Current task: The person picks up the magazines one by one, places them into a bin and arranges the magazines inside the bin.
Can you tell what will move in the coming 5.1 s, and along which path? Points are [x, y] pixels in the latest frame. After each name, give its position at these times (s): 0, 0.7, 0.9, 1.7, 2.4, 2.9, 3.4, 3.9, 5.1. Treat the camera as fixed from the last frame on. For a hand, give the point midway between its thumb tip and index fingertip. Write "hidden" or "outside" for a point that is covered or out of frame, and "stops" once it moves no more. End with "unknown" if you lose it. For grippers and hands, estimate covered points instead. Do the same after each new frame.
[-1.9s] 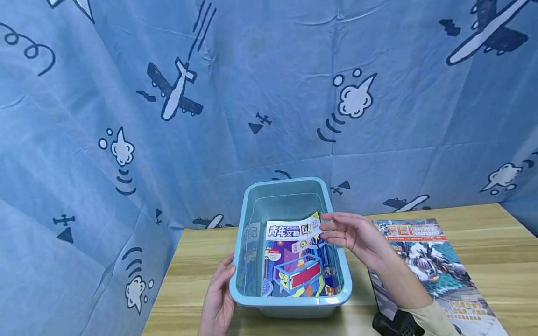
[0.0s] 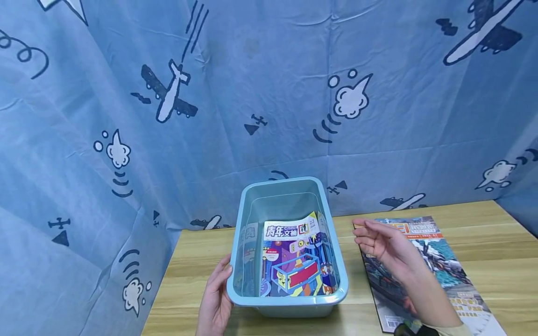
right hand: [370, 221] [385, 218] [390, 217] [404, 215] [418, 214] [423, 214] [430, 213] [432, 213] [440, 211]

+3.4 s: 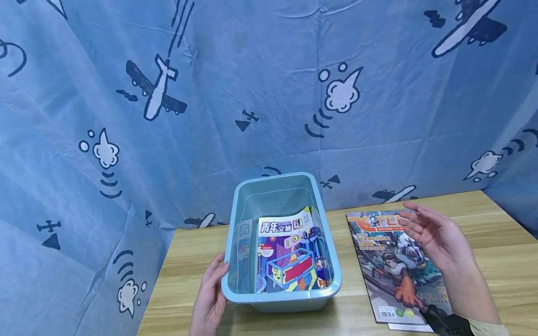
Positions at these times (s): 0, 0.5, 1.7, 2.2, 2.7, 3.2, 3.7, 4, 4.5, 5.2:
right hand: [420, 205] [423, 205] [431, 203] [433, 203] [434, 204] [437, 206] [441, 208] [441, 208] [442, 210] [446, 213]

